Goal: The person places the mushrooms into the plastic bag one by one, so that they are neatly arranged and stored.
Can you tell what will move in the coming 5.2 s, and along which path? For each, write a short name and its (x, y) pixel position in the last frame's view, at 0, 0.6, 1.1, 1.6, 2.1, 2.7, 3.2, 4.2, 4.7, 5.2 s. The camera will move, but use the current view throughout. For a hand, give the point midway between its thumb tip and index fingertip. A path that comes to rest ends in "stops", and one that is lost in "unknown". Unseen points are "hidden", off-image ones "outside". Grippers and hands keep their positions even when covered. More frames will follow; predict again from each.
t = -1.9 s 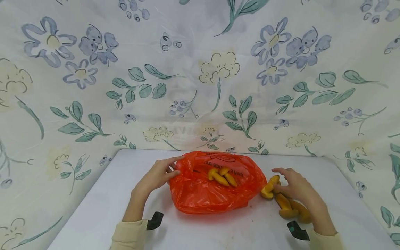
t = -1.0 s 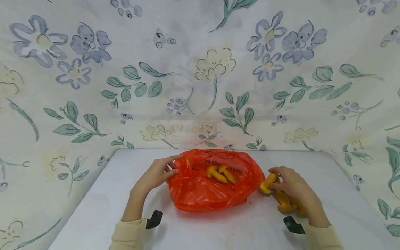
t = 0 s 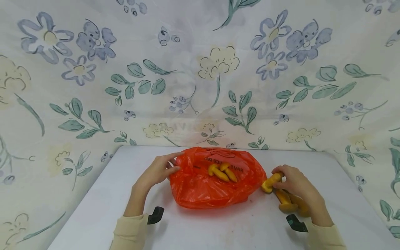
yellow mushroom with thick stem: (271, 183) (273, 182) (277, 176) (281, 174) (284, 170) (284, 165) (282, 162) (274, 154) (264, 149) (247, 149)
right hand: (261, 179) (262, 179) (265, 174) (270, 172) (275, 168) (275, 163) (274, 162) (265, 153) (255, 148) (238, 148)

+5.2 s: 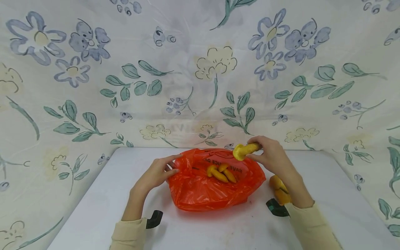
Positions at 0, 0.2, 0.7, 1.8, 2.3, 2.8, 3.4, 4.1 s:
yellow mushroom with thick stem: (246, 151) (238, 151) (225, 156) (201, 174) (198, 176) (197, 178) (199, 177) (201, 176)
right hand: (236, 149) (229, 151) (216, 155) (191, 170) (189, 172) (187, 173) (188, 172) (192, 165)

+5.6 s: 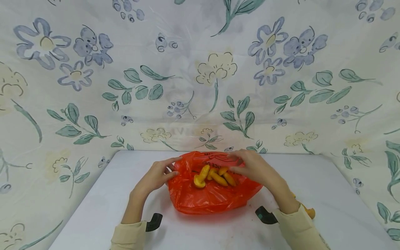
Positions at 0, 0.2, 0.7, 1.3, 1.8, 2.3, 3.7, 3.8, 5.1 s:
right hand: (218, 163) (222, 163) (242, 164) (252, 171) (258, 175) (261, 179) (260, 185) (260, 185) (263, 183)

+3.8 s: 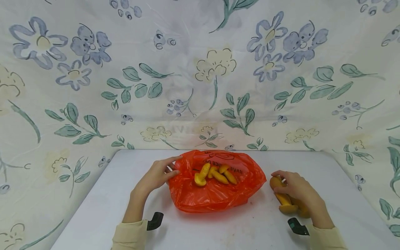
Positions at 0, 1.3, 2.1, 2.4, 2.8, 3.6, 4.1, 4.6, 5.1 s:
yellow mushroom with round brown cap: (279, 184) (281, 181) (283, 175) (282, 173) (281, 172) (277, 171) (274, 165) (264, 159) (254, 156)
right hand: (261, 183) (263, 180) (265, 174) (264, 172) (264, 170) (259, 169) (256, 162) (248, 157) (236, 155)

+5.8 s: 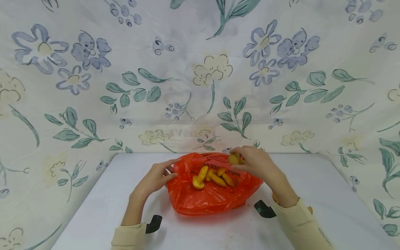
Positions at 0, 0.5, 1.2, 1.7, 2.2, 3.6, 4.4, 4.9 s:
yellow mushroom with round brown cap: (236, 160) (224, 165) (212, 171) (207, 175) (204, 179) (208, 198) stops
right hand: (220, 161) (209, 166) (197, 172) (193, 176) (189, 178) (195, 175) (206, 168) (223, 164)

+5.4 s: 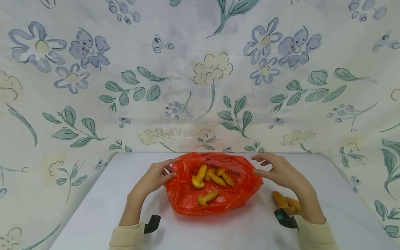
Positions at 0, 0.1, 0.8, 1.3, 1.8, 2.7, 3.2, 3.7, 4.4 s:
right hand: (241, 166) (246, 167) (256, 179) (261, 185) (263, 187) (275, 195) (280, 200) (281, 200) (282, 196)

